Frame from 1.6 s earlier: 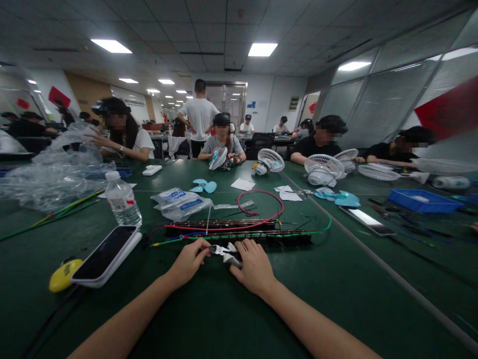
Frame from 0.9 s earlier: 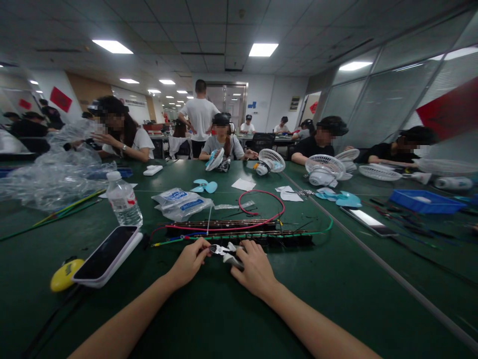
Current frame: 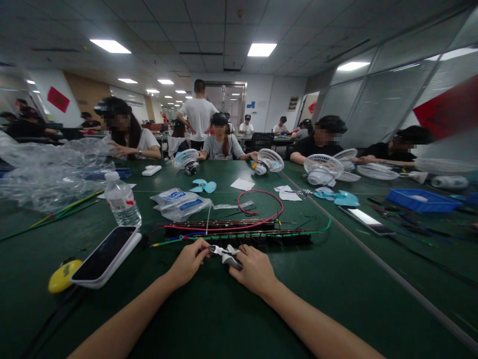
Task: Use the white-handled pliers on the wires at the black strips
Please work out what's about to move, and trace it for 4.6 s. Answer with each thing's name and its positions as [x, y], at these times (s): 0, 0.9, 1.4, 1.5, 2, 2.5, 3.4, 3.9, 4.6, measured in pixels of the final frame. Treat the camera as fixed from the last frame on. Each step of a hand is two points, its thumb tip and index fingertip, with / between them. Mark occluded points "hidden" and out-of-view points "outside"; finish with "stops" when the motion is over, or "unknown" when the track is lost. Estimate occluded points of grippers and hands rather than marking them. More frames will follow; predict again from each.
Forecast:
right hand: [233, 264]/[236, 260] [232, 264]/[237, 260] [233, 264]/[234, 255] [232, 265]/[233, 256] [231, 266]/[230, 254] [230, 265]/[228, 254] [231, 265]/[229, 254] [231, 265]/[232, 246] [230, 266]/[232, 250]

